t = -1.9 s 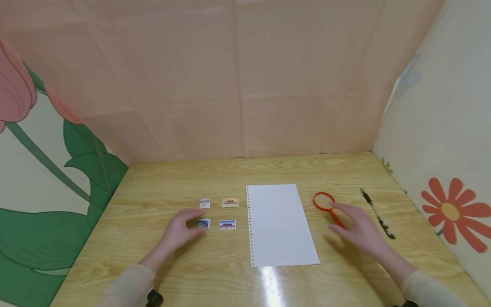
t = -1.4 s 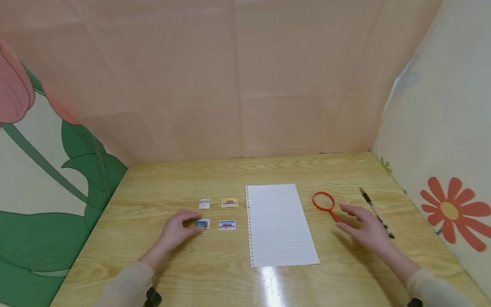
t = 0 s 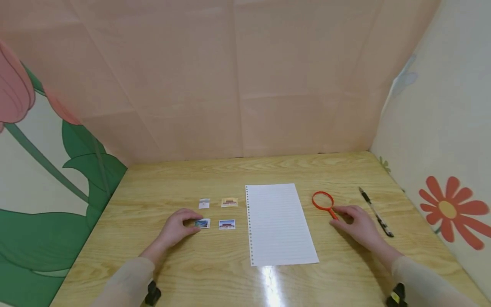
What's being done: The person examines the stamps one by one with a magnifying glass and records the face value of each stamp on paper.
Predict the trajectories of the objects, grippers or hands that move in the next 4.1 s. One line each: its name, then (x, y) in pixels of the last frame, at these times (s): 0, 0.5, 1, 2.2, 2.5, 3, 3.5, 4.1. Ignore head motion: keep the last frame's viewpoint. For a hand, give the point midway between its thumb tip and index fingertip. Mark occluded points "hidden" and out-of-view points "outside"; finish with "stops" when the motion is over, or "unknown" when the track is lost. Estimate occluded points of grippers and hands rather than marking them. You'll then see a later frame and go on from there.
red magnifying glass: (328, 207) (328, 208) (324, 209) (218, 221) (214, 222) (213, 222) (213, 221) (220, 222)
right hand: (342, 215) (344, 215) (343, 214) (238, 221) (233, 222) (232, 223) (231, 222) (239, 221)

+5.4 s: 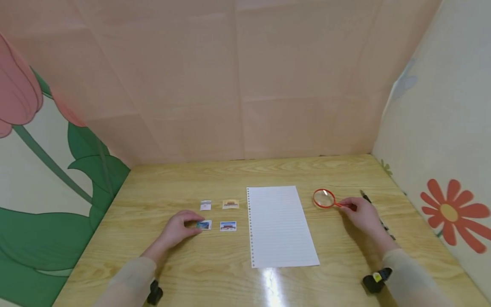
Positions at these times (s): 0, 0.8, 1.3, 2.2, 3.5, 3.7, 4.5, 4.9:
black pen: (379, 217) (379, 217) (379, 217) (377, 216) (364, 217) (355, 217) (308, 216) (302, 202)
right hand: (349, 207) (350, 208) (371, 197) (377, 202) (363, 199) (353, 200) (307, 201) (292, 197)

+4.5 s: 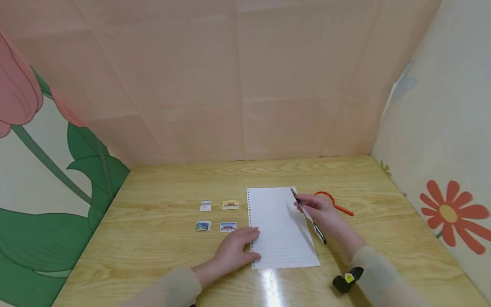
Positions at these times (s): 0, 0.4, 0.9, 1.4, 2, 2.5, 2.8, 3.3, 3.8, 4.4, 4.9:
black pen: (308, 217) (302, 203) (282, 197) (277, 199) (275, 199) (274, 202) (274, 202) (278, 202) stops
right hand: (307, 202) (292, 198) (275, 200) (272, 204) (270, 204) (270, 208) (270, 210) (274, 208) (273, 209) (274, 204) (276, 205)

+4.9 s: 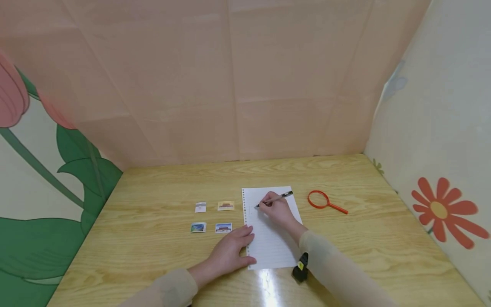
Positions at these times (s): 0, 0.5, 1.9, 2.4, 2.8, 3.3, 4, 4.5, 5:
black pen: (274, 200) (275, 205) (280, 200) (278, 199) (283, 201) stops
right hand: (271, 205) (272, 211) (277, 205) (274, 205) (279, 206) stops

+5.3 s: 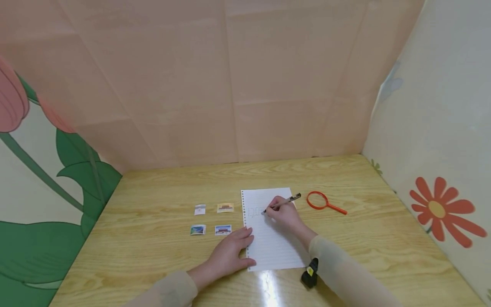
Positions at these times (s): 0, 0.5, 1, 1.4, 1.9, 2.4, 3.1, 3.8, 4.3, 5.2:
black pen: (281, 205) (284, 203) (288, 205) (291, 203) (301, 204) (312, 213) (332, 212) (363, 211) (363, 212) hidden
right hand: (279, 210) (281, 208) (285, 212) (285, 207) (291, 204) (306, 204) (329, 194) (364, 195) (364, 198) (358, 194)

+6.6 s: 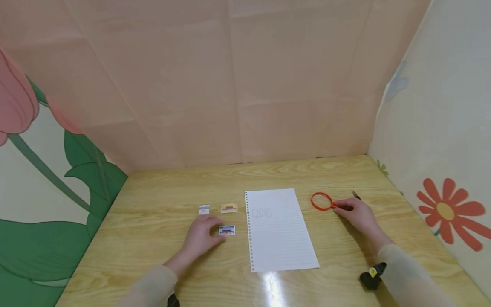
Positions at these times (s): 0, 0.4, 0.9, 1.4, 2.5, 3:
red magnifying glass: (329, 205) (329, 205) (324, 204) (282, 213) (233, 227) (234, 228)
right hand: (343, 206) (343, 207) (337, 206) (297, 214) (249, 228) (249, 229)

